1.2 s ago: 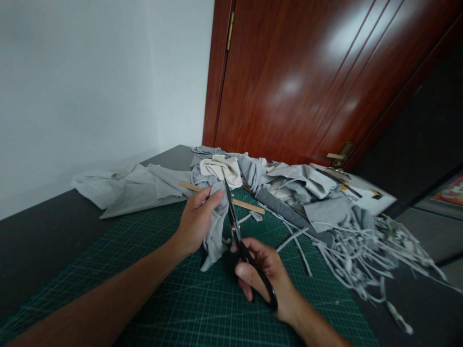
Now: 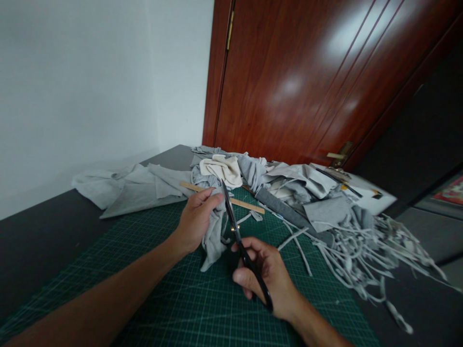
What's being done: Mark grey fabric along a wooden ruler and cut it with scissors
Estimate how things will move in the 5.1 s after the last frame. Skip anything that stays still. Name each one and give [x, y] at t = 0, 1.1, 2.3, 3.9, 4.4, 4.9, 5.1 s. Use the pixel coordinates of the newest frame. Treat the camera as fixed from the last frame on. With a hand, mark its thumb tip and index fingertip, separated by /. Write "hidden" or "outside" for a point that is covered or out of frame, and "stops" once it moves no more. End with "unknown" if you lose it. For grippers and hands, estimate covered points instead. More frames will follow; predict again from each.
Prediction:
black tailor scissors: [241, 247] [247, 241] [327, 192] [317, 232] [273, 244] [273, 244] [270, 246]
triangular grey fabric piece: [214, 230] [215, 231] [226, 238] hidden hidden [166, 149] [155, 138]
left hand: [225, 196]/[223, 203] [228, 197]/[226, 207] [240, 232]/[238, 212] unknown
right hand: [225, 285]/[231, 255] [228, 260]/[237, 245] [302, 205]/[310, 192] [309, 255]/[307, 236] [284, 286]/[280, 253] [286, 281]/[279, 258] [296, 282]/[277, 261]

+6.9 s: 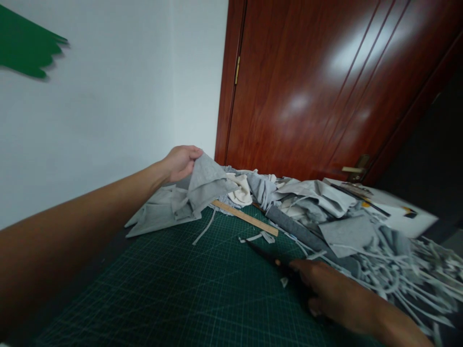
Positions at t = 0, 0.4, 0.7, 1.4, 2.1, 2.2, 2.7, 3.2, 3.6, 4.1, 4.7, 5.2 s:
black tailor scissors: [284, 267] [292, 274] stops
square grey fabric piece: [211, 189] [228, 179] [259, 202] [254, 216] [220, 218] [224, 223] [227, 298] [218, 286] [227, 292] [227, 291] [228, 292] [231, 295]
right hand: [323, 309]/[289, 275] [256, 218]/[260, 204] [264, 176]/[264, 189] [271, 196]/[277, 186] [283, 232]/[298, 248] [289, 229]/[293, 258] [271, 310]/[298, 338] [233, 338]/[228, 283] [267, 283]/[268, 274] [259, 267]/[257, 257] [264, 267]/[275, 273] [269, 309]/[274, 278]

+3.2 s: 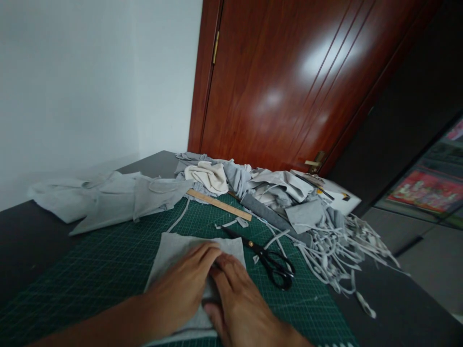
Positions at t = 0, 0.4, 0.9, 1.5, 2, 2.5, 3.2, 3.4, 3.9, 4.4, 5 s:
square grey fabric piece: [192, 275] [202, 275] [202, 272] [204, 273] [207, 275] [205, 269] [203, 270] [203, 270] [203, 267] [203, 263] [204, 267]
left hand: [202, 286]/[228, 259] [219, 297]/[232, 257] [221, 311]/[231, 256] [220, 311]/[233, 261] [220, 311]/[233, 261] [235, 288]/[242, 291] [243, 310]/[256, 269] [242, 312]/[254, 269] [240, 311]/[253, 266] [241, 310]/[249, 260] [250, 331]/[251, 262]
right hand: [207, 318]/[202, 270] [239, 263]/[240, 256] [233, 250]/[231, 242] [237, 250]/[247, 254] [241, 285]/[246, 259] [248, 285]/[246, 268] [245, 243]/[244, 243] [243, 241]/[242, 243] [244, 246]/[248, 249] [240, 245]/[246, 241] [254, 266]/[253, 252]

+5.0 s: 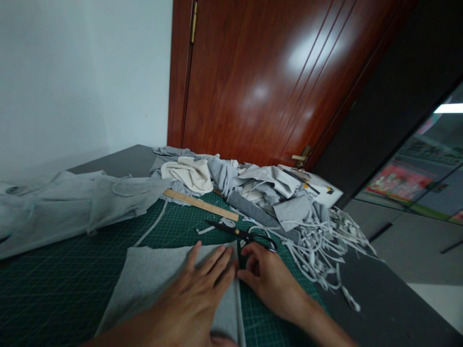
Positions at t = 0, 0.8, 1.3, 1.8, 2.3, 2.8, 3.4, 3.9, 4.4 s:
wooden ruler: [203, 205] [203, 205] [198, 203] [223, 201] [230, 269] [229, 271] [221, 268] [222, 267] [222, 259]
square grey fabric piece: [177, 292] [176, 281] stops
left hand: outside/[237, 271] outside/[240, 269] [223, 328]/[240, 268] outside/[240, 271] outside/[244, 273] outside/[238, 271] [220, 275]/[228, 236] [219, 283]/[232, 248] [219, 284]/[230, 251]
right hand: [241, 275]/[239, 259] [238, 247]/[236, 253] [214, 215]/[215, 207] [234, 231]/[238, 240] outside/[235, 336] [224, 322]/[230, 317] outside/[223, 335] [254, 241]/[247, 246] unknown

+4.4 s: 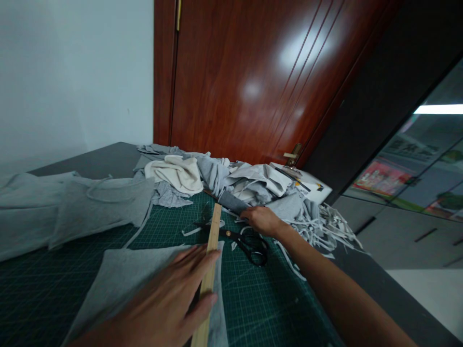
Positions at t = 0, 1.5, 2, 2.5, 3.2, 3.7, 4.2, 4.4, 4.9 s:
wooden ruler: [209, 270] [201, 269] [204, 257] [204, 251] [204, 253] [206, 253] [206, 257] stops
left hand: [209, 294]/[221, 257] [202, 295]/[216, 256] [207, 300]/[221, 253] [204, 302]/[218, 254] [202, 299]/[216, 253] [203, 302]/[218, 257] [200, 304]/[218, 256] [203, 308]/[218, 260] [198, 308]/[214, 265]

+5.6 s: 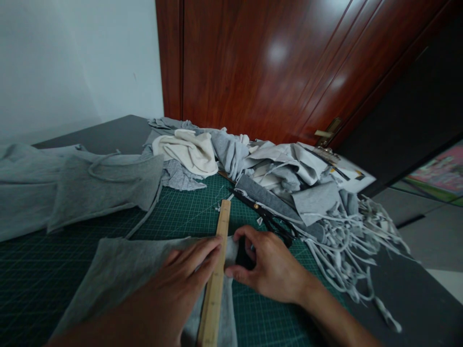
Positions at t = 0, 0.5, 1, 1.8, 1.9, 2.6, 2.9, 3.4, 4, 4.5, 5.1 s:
wooden ruler: [217, 267] [218, 267] [224, 265] [222, 263] [222, 263] [222, 262] [223, 264] [223, 268] [223, 286] [223, 293] [223, 297]
light blue tailor's chalk: [261, 248] [261, 248] [261, 248] [261, 248] [261, 248] [261, 248] [261, 248] [261, 248] [261, 248] [246, 270] [227, 297]
left hand: [199, 337]/[226, 253] [198, 318]/[231, 261] [231, 331]/[242, 257] unknown
right hand: [228, 273]/[233, 244] [217, 316]/[232, 246] [225, 325]/[231, 249] [220, 319]/[232, 249] [219, 318]/[232, 249] [217, 320]/[232, 247] [218, 318]/[233, 249] [224, 284]/[235, 247] [245, 277]/[244, 278] [237, 247]/[237, 231] [228, 265]/[225, 263]

